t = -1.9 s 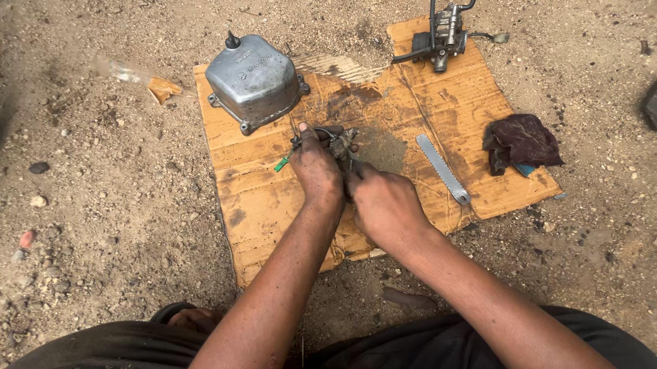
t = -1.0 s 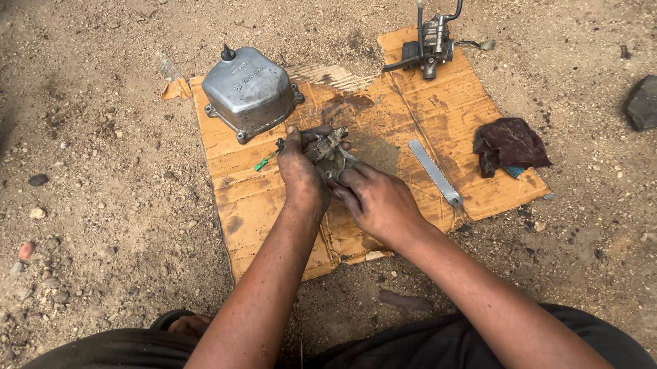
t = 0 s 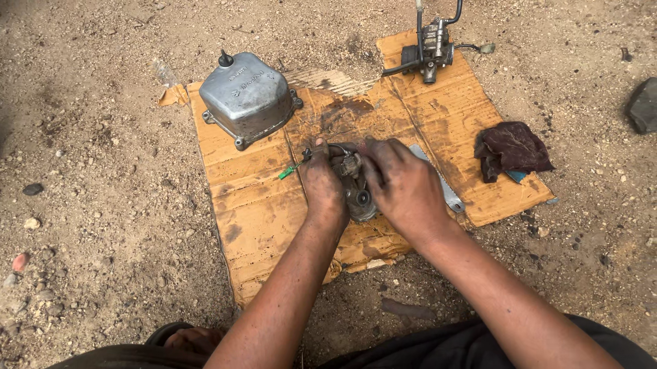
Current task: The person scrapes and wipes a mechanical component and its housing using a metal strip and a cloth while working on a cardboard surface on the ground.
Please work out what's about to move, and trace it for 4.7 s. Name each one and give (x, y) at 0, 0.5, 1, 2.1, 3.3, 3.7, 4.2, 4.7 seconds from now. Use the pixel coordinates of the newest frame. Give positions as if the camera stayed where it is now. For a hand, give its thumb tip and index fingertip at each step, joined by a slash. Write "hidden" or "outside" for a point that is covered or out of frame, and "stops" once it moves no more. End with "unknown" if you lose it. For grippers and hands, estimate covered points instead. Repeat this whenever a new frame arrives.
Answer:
small metal housing with green-tipped wire: (354, 184) (359, 190) (347, 177) (353, 167) (356, 175) (362, 180) (349, 167) (351, 173)
small folded red-and-blue abrasive cloth: (355, 172) (360, 161) (367, 153) hidden (371, 148) (382, 137) (353, 151) (370, 156)
left hand: (317, 142)/(344, 153) (324, 143)/(350, 157) (315, 132)/(344, 144) (323, 122)/(342, 116) (330, 124)/(357, 129) (327, 123)/(357, 127) (326, 126)/(366, 113) (311, 128)/(354, 114)
right hand: (368, 163)/(370, 151) (361, 170)/(369, 165) (376, 167)/(375, 136) (370, 219)/(372, 222) (377, 162)/(382, 165) (384, 143)/(388, 145) (355, 164)/(353, 157) (371, 162)/(373, 167)

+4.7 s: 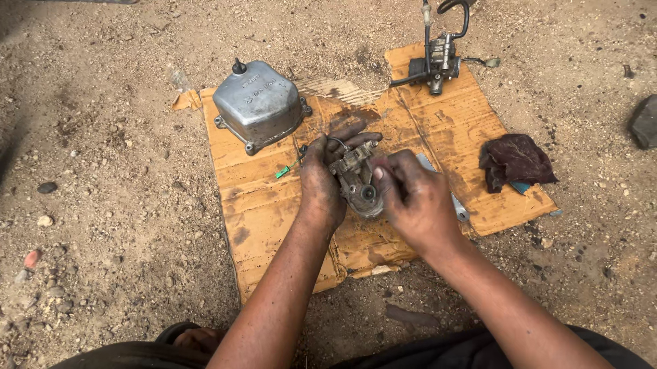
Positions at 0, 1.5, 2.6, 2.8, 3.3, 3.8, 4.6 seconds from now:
small folded red-and-blue abrasive cloth: (378, 164) (371, 179) (384, 176) (372, 184) (374, 187) (375, 181) (382, 190)
left hand: (322, 136)/(363, 124) (323, 145)/(362, 139) (325, 146)/(354, 130) (329, 146)/(349, 128) (332, 152)/(357, 140) (311, 147)/(343, 135) (314, 150)/(352, 139)
right hand: (379, 169)/(381, 174) (379, 171)/(381, 180) (391, 167)/(392, 170) (381, 171)/(384, 178) (377, 173)/(377, 176) (378, 182)/(374, 184) (381, 187)/(373, 180)

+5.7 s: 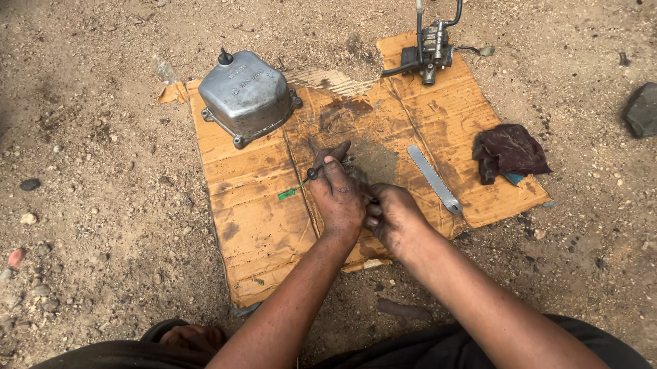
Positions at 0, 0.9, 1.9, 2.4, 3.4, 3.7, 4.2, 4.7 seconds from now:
small metal housing with green-tipped wire: (356, 180) (388, 175) (362, 167) (362, 168) (352, 173) (371, 188) (357, 192) (352, 169)
flat metal strip (saw blade): (434, 178) (434, 178) hidden hidden (434, 180) (436, 183) (401, 219) (385, 186)
small folded red-and-blue abrasive cloth: hidden (424, 153) (384, 150) (382, 165) (481, 174) (484, 174) (473, 171) (473, 171)
left hand: (329, 156)/(350, 144) (345, 140)/(376, 150) (332, 122)/(347, 154) (339, 126)/(346, 165) (319, 138)/(327, 166) (343, 157)/(353, 177) (320, 170)/(324, 187) (320, 145)/(325, 168)
right hand: (367, 189)/(361, 190) (445, 143)/(429, 145) (386, 156)/(389, 147) (388, 170)/(393, 167) (427, 194)/(447, 191) (438, 191)/(452, 181) (392, 214)/(406, 190) (391, 195)/(372, 169)

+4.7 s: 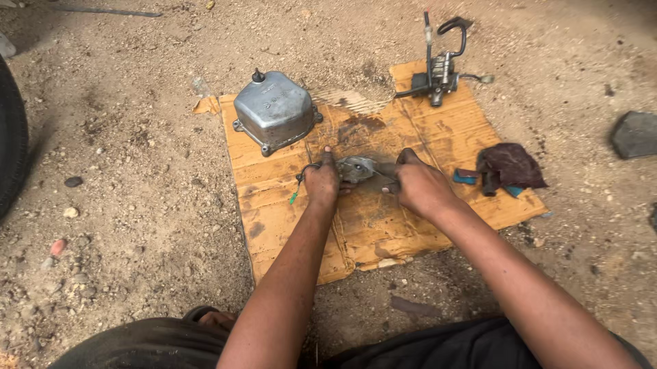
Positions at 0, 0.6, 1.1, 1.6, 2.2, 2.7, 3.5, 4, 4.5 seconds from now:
small metal housing with green-tipped wire: (353, 169) (354, 165) (362, 170) (350, 162) (365, 170) (370, 169) stops
flat metal strip (saw blade): (388, 176) (378, 181) (380, 184) (370, 172) (382, 187) (381, 185) (382, 192) (376, 193) (376, 184)
left hand: (327, 147)/(329, 168) (337, 134)/(348, 136) (346, 135)/(356, 144) (325, 136)/(337, 142) (350, 140)/(359, 149) (353, 137)/(362, 146) (363, 142)/(366, 153) (352, 148)/(364, 155) (352, 146)/(361, 155)
right hand: (390, 188)/(374, 166) (389, 189)/(388, 182) (393, 194)/(389, 189) (375, 187)/(368, 170) (394, 195)/(387, 188) (384, 199)/(382, 192) (387, 201)/(387, 191) (373, 200)/(373, 177) (376, 195)/(383, 193)

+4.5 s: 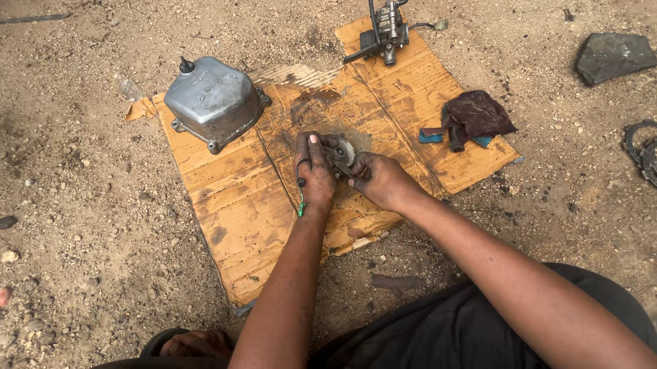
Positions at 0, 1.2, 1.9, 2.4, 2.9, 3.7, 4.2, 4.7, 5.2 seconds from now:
small metal housing with green-tipped wire: (340, 154) (329, 157) (329, 158) (330, 156) (327, 150) (328, 152) stops
flat metal strip (saw blade): (346, 170) (354, 172) (348, 167) (345, 169) (344, 168) (342, 158) (359, 160) (345, 163) (342, 162)
left hand: (311, 135)/(323, 143) (297, 145)/(311, 148) (299, 148)/(310, 151) (300, 148)/(309, 149) (301, 145)/(309, 147) (295, 147)/(307, 154) (295, 144)/(306, 149) (298, 144)/(308, 152) (304, 146)/(309, 152)
right hand: (348, 183)/(355, 179) (366, 181)/(358, 175) (372, 180)/(345, 166) (363, 186)/(349, 174) (352, 182)/(343, 164) (354, 169)/(345, 155) (353, 169)/(348, 162) (366, 178)/(343, 163) (364, 173)/(357, 170)

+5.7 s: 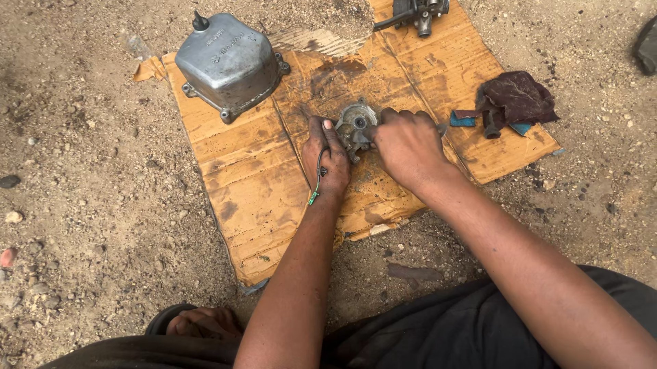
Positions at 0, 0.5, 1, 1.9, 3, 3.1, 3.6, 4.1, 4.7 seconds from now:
small metal housing with green-tipped wire: (355, 127) (359, 129) (360, 127) (362, 127) (363, 127) (364, 127) (361, 128) (365, 113) (373, 139)
flat metal strip (saw blade): (372, 133) (372, 137) (370, 136) (376, 139) (374, 136) (375, 136) (445, 71) (466, 146) (493, 121)
left hand: (326, 120)/(331, 132) (332, 122)/(334, 128) (333, 122)/(336, 130) (333, 120)/(335, 128) (335, 121)/(335, 130) (335, 121)/(337, 129) (336, 119)/(336, 124) (354, 120)/(342, 117) (353, 163)/(365, 138)
right hand: (394, 143)/(378, 142) (391, 150)/(393, 152) (397, 146)/(374, 139) (388, 148)/(381, 139) (390, 149)/(390, 143) (392, 146)/(386, 138) (440, 78)/(443, 61) (462, 152)/(465, 129) (490, 128)/(495, 111)

